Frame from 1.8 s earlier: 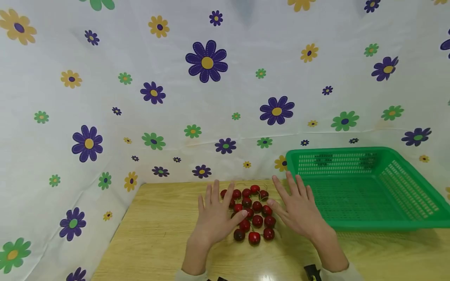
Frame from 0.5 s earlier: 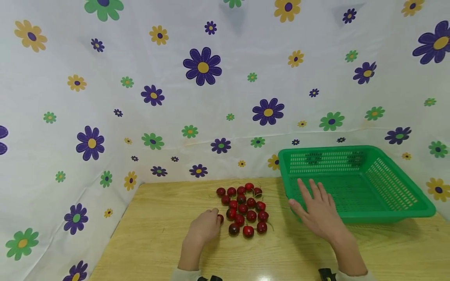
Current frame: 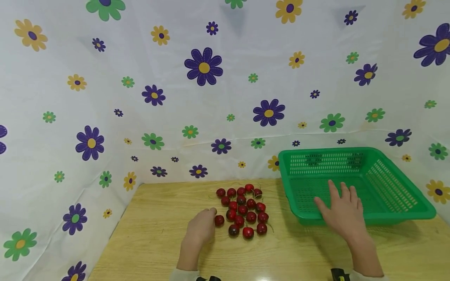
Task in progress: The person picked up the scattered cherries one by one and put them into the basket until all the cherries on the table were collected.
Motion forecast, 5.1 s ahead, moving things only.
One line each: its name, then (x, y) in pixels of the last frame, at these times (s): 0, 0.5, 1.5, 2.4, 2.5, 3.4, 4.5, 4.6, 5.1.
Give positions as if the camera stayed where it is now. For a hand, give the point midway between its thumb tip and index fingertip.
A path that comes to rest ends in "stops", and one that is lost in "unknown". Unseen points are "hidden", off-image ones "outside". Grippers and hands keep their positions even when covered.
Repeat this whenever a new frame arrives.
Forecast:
red cherry: (219, 221) (220, 220) (222, 222) (223, 222) (223, 223) (226, 201) (290, 180) (294, 181) (311, 193)
left hand: (209, 212) (208, 215) (210, 216) (208, 226) (209, 226) (218, 209) (270, 184) (273, 183) (286, 194)
right hand: (309, 185) (340, 183) (386, 192) (388, 200) (389, 201) (381, 198) (377, 201) stops

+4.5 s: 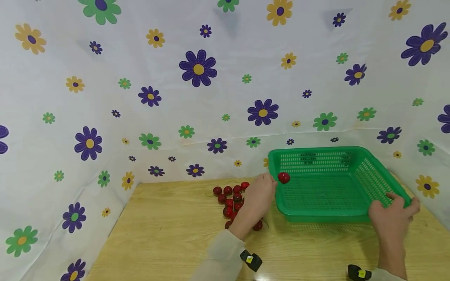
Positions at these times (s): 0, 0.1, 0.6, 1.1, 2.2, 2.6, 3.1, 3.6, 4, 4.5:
red cherry: (284, 178) (288, 178) (305, 190) (307, 197) (301, 207) (297, 207) stops
left hand: (264, 182) (268, 181) (281, 192) (284, 196) (284, 201) (288, 189) (244, 175) (205, 183) (197, 184) (191, 187)

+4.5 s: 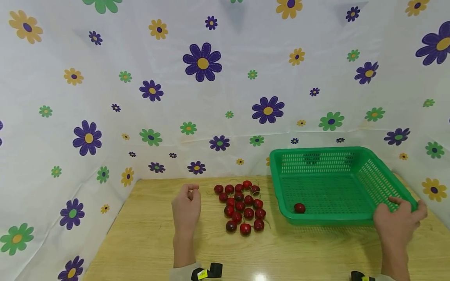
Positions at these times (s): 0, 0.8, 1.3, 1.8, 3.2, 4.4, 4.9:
red cherry: (236, 217) (236, 217) (236, 217) (236, 217) (238, 213) (248, 185) (274, 175)
left hand: (193, 186) (199, 196) (216, 195) (229, 196) (230, 194) (237, 187) (256, 183)

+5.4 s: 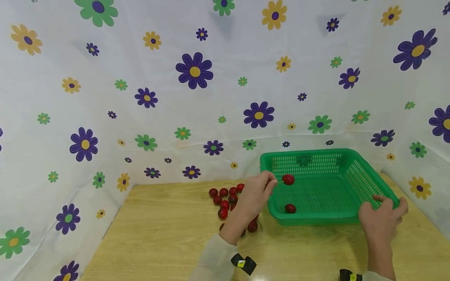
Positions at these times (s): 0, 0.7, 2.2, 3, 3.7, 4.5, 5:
red cherry: (288, 180) (284, 189) hidden hidden hidden (277, 198) (277, 198)
left hand: (266, 180) (269, 185) (271, 194) (272, 191) (275, 187) (250, 188) (231, 192)

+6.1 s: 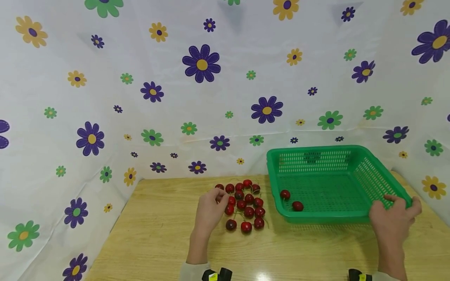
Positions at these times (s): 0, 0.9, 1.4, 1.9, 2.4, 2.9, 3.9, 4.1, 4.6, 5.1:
red cherry: (231, 225) hidden hidden (235, 230) (236, 224) (243, 214) (248, 193) (259, 191) (280, 174) (299, 185)
left hand: (221, 193) (226, 205) (226, 206) (227, 206) (225, 207) (225, 202) (234, 188) (242, 186) (263, 173) (276, 180)

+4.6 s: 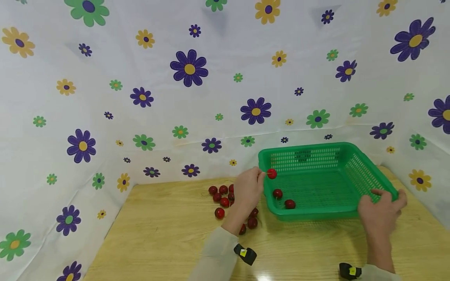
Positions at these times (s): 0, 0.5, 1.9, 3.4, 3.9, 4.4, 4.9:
red cherry: (271, 173) (291, 184) hidden (287, 195) stops
left hand: (255, 173) (268, 179) (277, 182) (211, 183) (205, 184) stops

